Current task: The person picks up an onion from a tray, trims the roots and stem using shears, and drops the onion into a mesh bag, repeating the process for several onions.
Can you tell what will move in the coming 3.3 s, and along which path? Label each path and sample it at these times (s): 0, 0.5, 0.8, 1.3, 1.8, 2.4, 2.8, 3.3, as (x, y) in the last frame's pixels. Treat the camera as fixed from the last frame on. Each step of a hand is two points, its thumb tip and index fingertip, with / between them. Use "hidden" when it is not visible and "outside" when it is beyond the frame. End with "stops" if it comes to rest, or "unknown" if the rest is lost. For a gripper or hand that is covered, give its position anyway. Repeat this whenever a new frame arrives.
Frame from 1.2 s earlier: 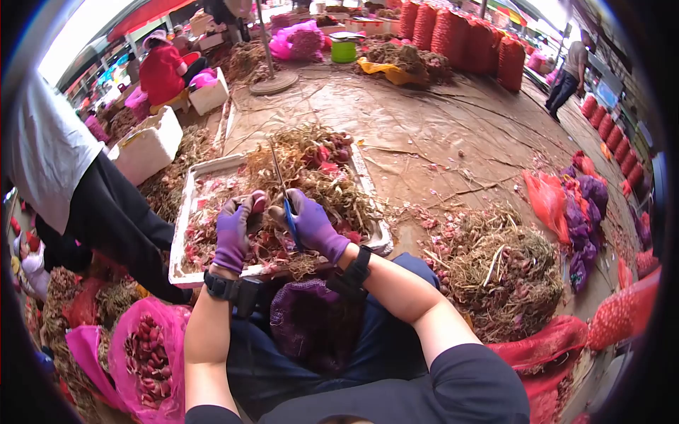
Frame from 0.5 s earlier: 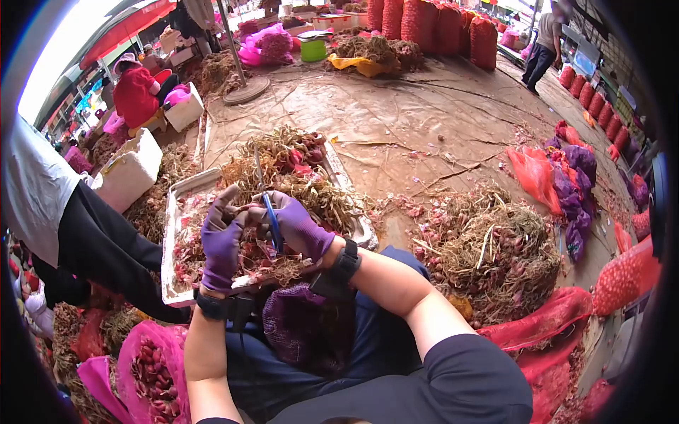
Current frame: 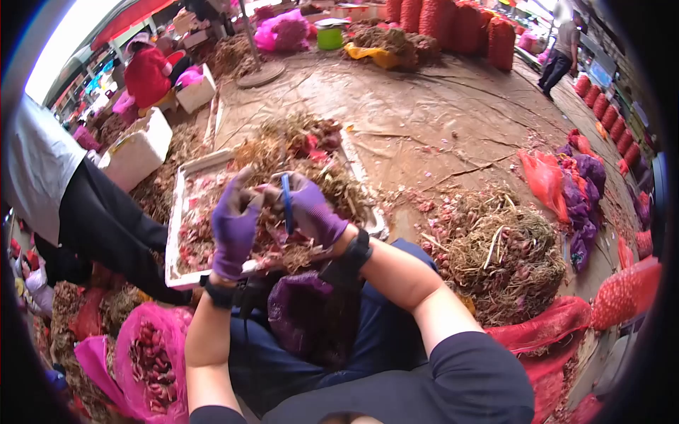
blue-handled shears: (285, 189) (300, 172) (283, 168) (279, 178) (289, 169) (275, 180) (288, 176) (285, 175)
small red onion: (258, 195) (273, 186) (270, 188) (262, 204) (266, 191) (267, 207) (273, 197) (270, 191)
left hand: (258, 196)/(247, 170) (268, 203)/(267, 186) (251, 194)/(248, 186) (252, 195)/(259, 185) (250, 201)/(243, 180) (273, 221)/(275, 215) (283, 218)/(269, 186) (264, 207)/(262, 195)
right hand: (267, 186)/(271, 183) (283, 170)/(278, 172) (277, 179)/(269, 190) (266, 194)/(263, 184) (270, 181)/(274, 167) (273, 192)/(272, 198) (273, 186)/(273, 183) (269, 190)/(272, 168)

